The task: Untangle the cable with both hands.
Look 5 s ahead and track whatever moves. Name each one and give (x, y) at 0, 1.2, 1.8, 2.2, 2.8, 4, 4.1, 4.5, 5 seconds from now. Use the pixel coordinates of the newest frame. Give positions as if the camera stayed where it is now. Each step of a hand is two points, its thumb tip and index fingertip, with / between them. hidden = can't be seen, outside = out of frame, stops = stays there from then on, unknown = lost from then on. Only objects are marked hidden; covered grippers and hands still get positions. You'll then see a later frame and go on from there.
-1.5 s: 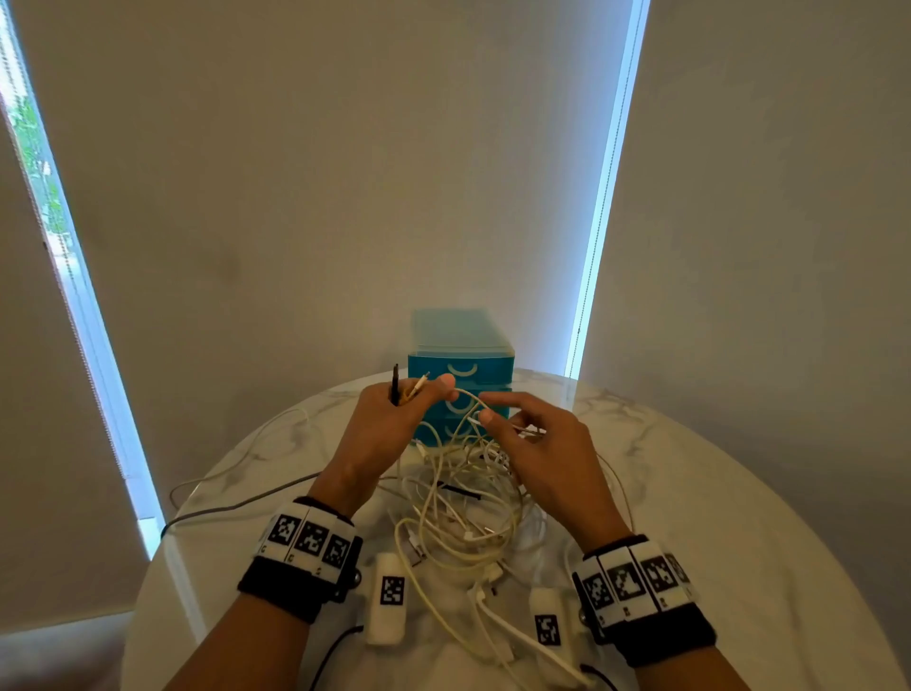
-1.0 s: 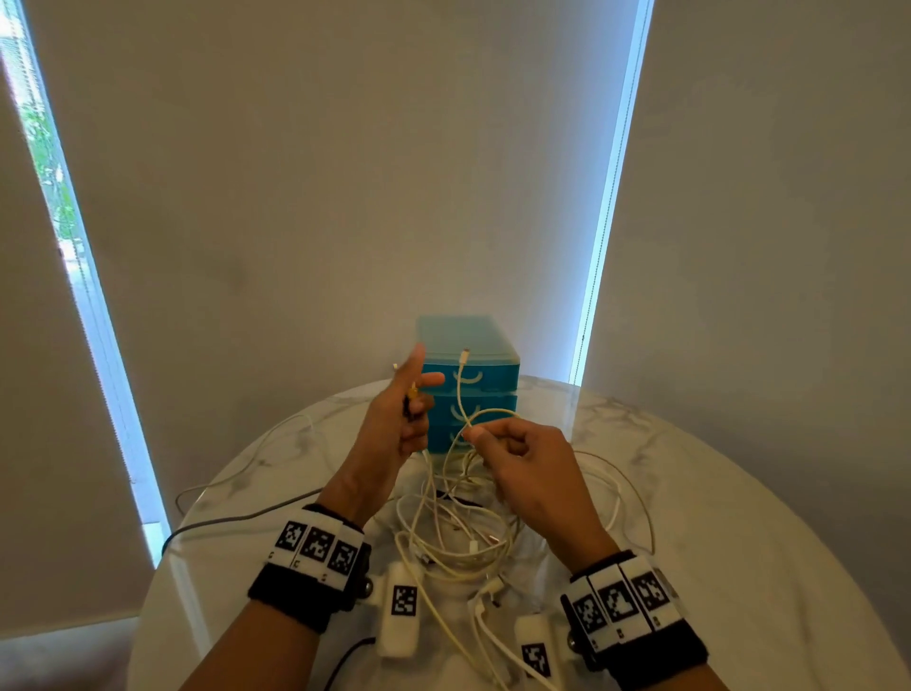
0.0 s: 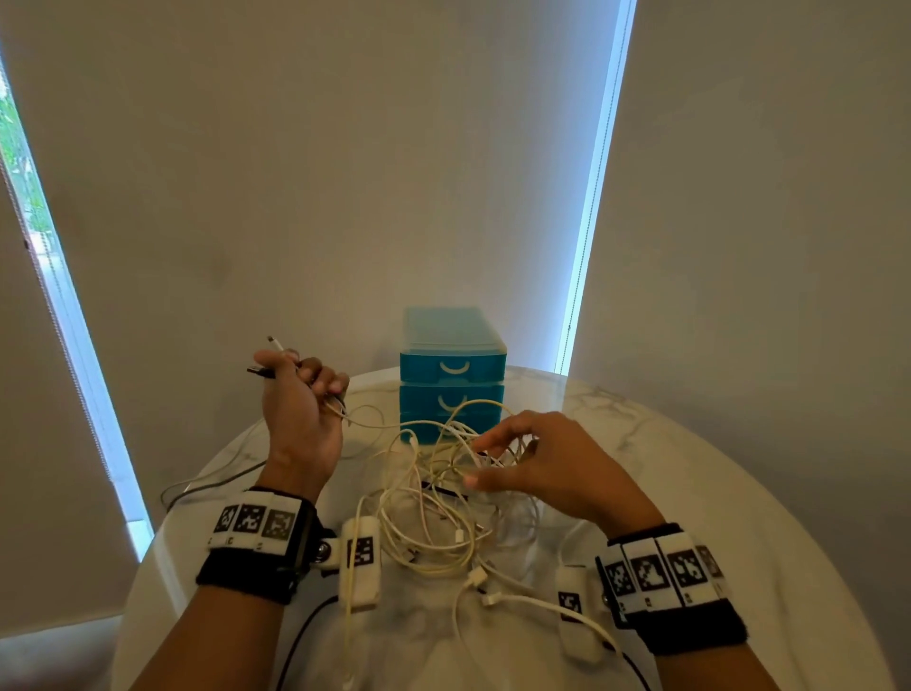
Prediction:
tangle of white cables: (438, 496) (447, 495) (459, 499) (459, 486) (454, 490) (444, 475) (444, 474) (442, 485) (445, 490)
bunch of black and white cable ends: (278, 365) (361, 365) (441, 400) (401, 379) (388, 373) (351, 373) (348, 374) (394, 382) (402, 381)
left hand: (264, 345)/(300, 360) (410, 347)/(411, 369) (493, 415)/(489, 388) (452, 370)/(450, 369) (439, 370)/(436, 367) (358, 376)/(364, 400) (354, 376)/(359, 400) (448, 375)/(450, 375) (449, 374)/(452, 381)
right hand: (466, 477)/(477, 449) (493, 418)/(490, 414) (541, 354)/(513, 339) (507, 396)/(502, 377) (536, 379)/(538, 379) (604, 245)/(610, 228) (578, 229)/(582, 217) (471, 291)/(456, 280) (468, 314)/(455, 304)

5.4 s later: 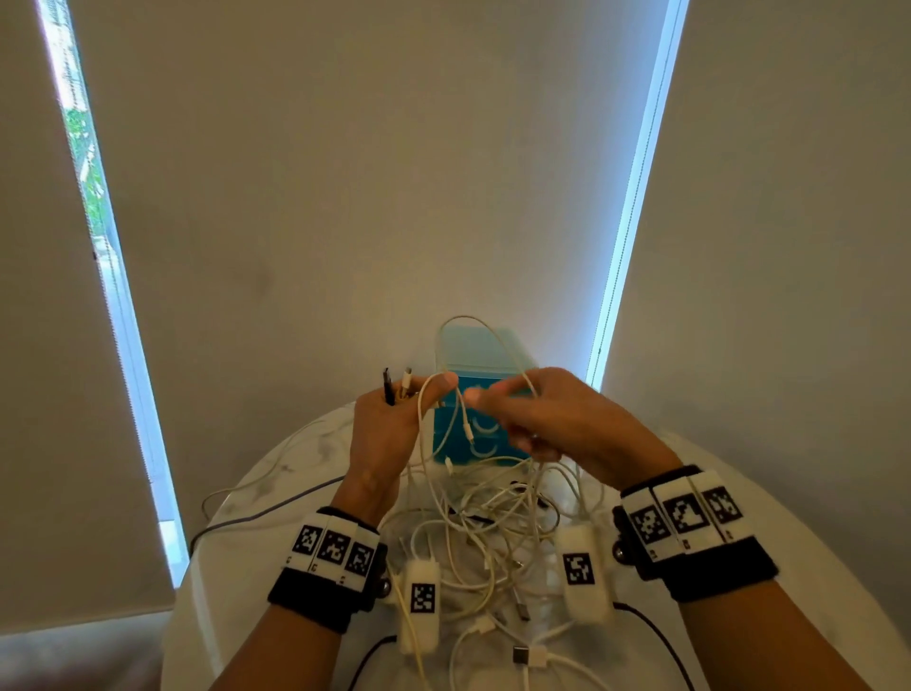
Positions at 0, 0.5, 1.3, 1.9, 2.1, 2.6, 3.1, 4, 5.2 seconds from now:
tangle of white cables: (481, 520) (462, 537) (466, 551) (471, 549) (469, 560) (472, 525) (491, 521) (495, 523) (481, 527)
bunch of black and white cable ends: (397, 385) (392, 387) (345, 374) (401, 394) (391, 380) (402, 390) (455, 441) (407, 399) (414, 400)
left hand: (447, 375)/(447, 387) (440, 384)/(432, 409) (311, 358)/(365, 385) (379, 351)/(426, 384) (367, 354)/(413, 381) (381, 346)/(424, 380) (502, 469)/(498, 470) (453, 386)/(451, 399) (425, 360)/(456, 411)
right hand: (472, 393)/(489, 418) (421, 443)/(450, 446) (372, 287)/(381, 330) (459, 486)/(455, 475) (423, 507)/(386, 463) (541, 353)/(529, 376) (568, 357)/(554, 377) (487, 406)/(491, 414) (506, 413)/(510, 412)

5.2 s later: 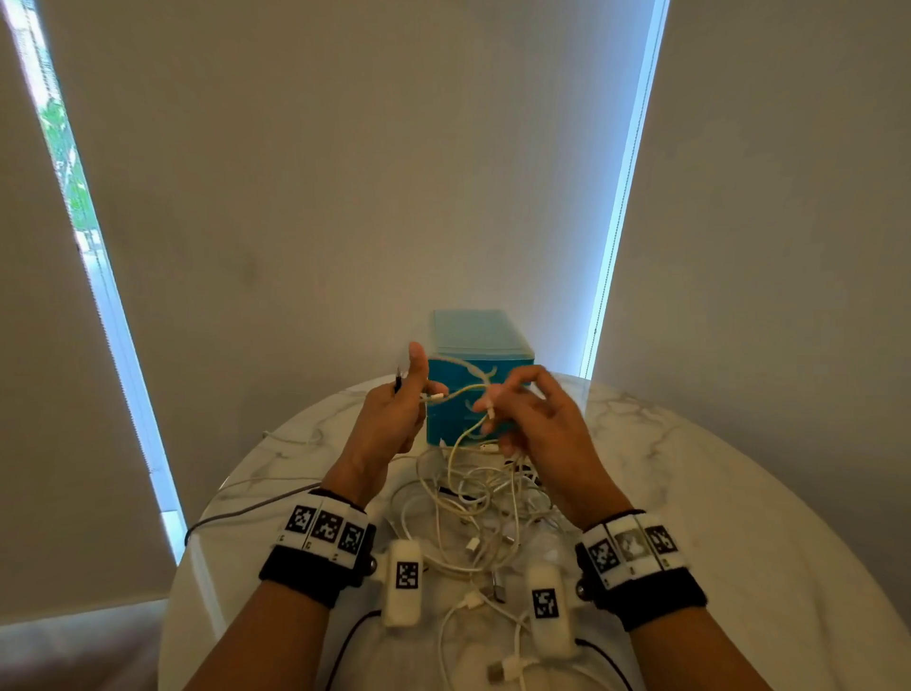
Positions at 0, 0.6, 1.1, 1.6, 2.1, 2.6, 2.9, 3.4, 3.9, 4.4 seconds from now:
tangle of white cables: (473, 506) (483, 503) (471, 521) (463, 527) (483, 503) (479, 503) (482, 506) (470, 529) (481, 498) (480, 508)
bunch of black and white cable ends: (403, 382) (365, 352) (439, 385) (405, 373) (314, 386) (381, 365) (451, 409) (377, 362) (438, 402) (447, 402)
left hand: (412, 341)/(446, 392) (390, 343)/(410, 334) (425, 354)/(462, 373) (399, 342)/(429, 361) (277, 373)/(315, 371) (414, 333)/(418, 361) (498, 426)/(501, 433) (416, 343)/(420, 342) (490, 417)/(489, 415) (493, 407)/(492, 406)
right hand: (495, 392)/(499, 391) (578, 366)/(548, 357) (478, 412)/(471, 408) (431, 450)/(449, 435) (539, 400)/(529, 395) (501, 425)/(508, 418) (510, 405)/(525, 404) (456, 474)/(454, 458) (517, 405)/(522, 391) (495, 426)/(516, 393)

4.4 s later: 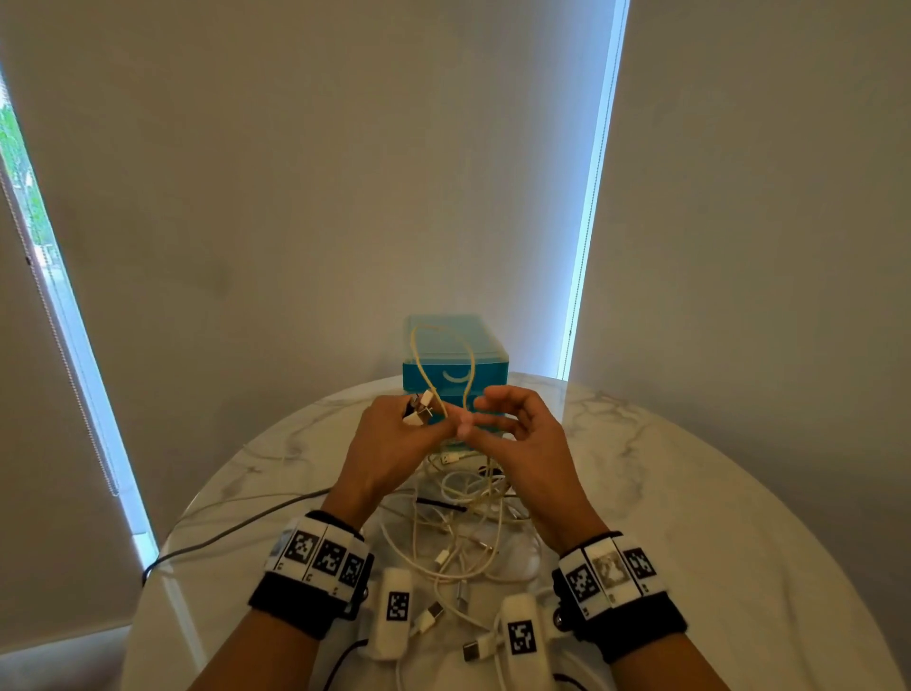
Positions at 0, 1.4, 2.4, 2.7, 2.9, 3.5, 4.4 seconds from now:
bunch of black and white cable ends: (420, 407) (434, 412) (375, 378) (377, 388) (348, 382) (283, 367) (379, 388)
left hand: (467, 411)/(466, 410) (486, 422)/(482, 420) (426, 355)/(423, 354) (429, 392)/(420, 379) (389, 389)/(384, 375) (253, 353)/(298, 356) (369, 359)/(386, 395)
right hand: (469, 430)/(489, 396) (523, 382)/(515, 376) (467, 426)/(463, 425) (564, 390)/(532, 378) (635, 361)/(589, 350) (539, 221)/(541, 225) (458, 471)/(454, 465)

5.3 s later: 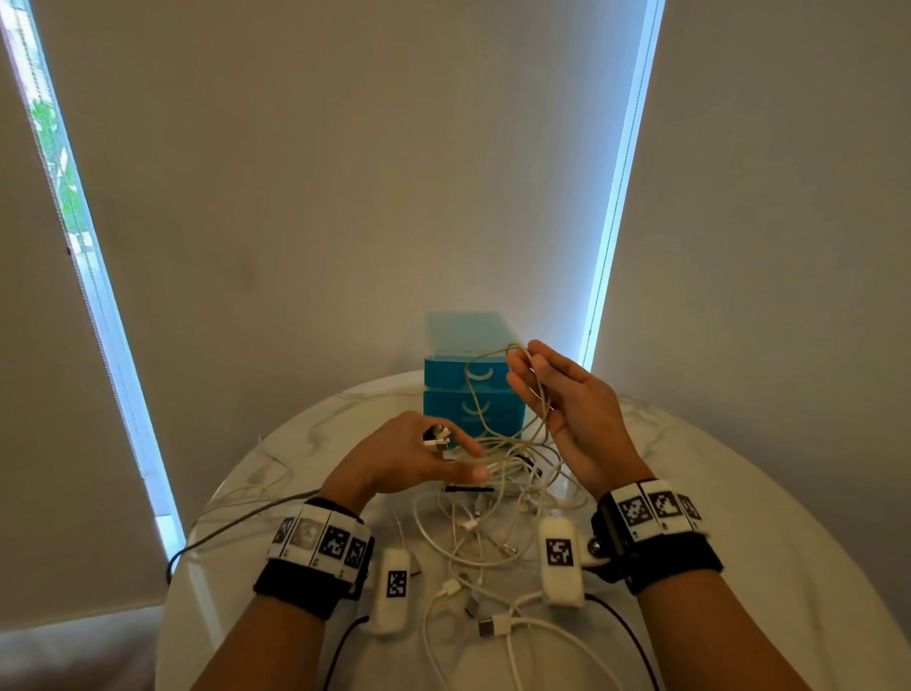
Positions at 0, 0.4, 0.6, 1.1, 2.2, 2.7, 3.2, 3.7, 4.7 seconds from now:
tangle of white cables: (495, 492) (493, 490) (492, 494) (487, 469) (491, 489) (506, 489) (523, 478) (514, 477) (491, 481)
bunch of black and white cable ends: (437, 436) (401, 393) (396, 394) (402, 410) (446, 427) (441, 452) (436, 443) (431, 440) (433, 410)
left hand: (489, 470)/(478, 454) (440, 395)/(436, 406) (432, 400)/(427, 413) (430, 425)/(425, 431) (498, 437)/(492, 440) (474, 504)/(477, 483) (479, 471)/(463, 466) (475, 470)/(467, 464) (483, 412)/(475, 415)
right hand: (542, 365)/(532, 350) (518, 361)/(541, 361) (484, 403)/(505, 398) (452, 609)/(447, 573) (528, 402)/(518, 400) (528, 404)/(534, 447) (470, 604)/(462, 561) (478, 562)/(470, 553) (518, 432)/(508, 410)

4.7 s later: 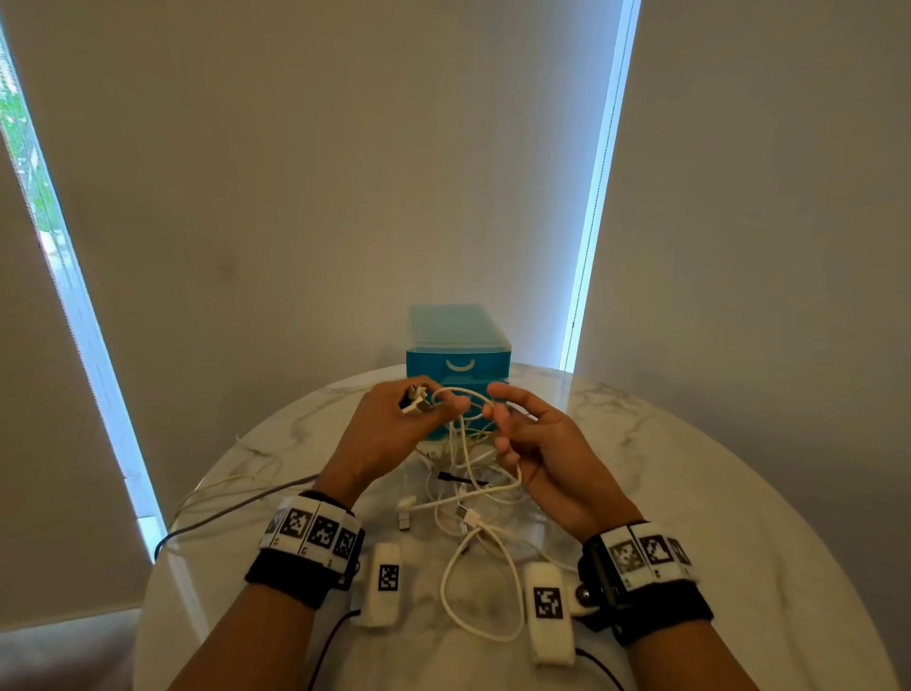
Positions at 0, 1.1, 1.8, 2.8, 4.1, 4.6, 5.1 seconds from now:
bunch of black and white cable ends: (413, 399) (432, 406) (416, 390) (414, 389) (400, 387) (406, 389) (351, 374)
white cable with black tie: (470, 395) (572, 401) (515, 381) (535, 368) (520, 393) (482, 381) (405, 375)
left hand: (462, 399)/(454, 403) (480, 408)/(480, 379) (464, 387)/(461, 392) (468, 393)/(462, 365) (442, 383)/(440, 387) (448, 377)/(447, 382) (387, 355)/(389, 351)
right hand: (496, 419)/(486, 397) (534, 379)/(505, 371) (499, 383)/(490, 375) (531, 386)/(509, 377) (485, 420)/(487, 411) (481, 423)/(486, 403) (511, 460)/(486, 440)

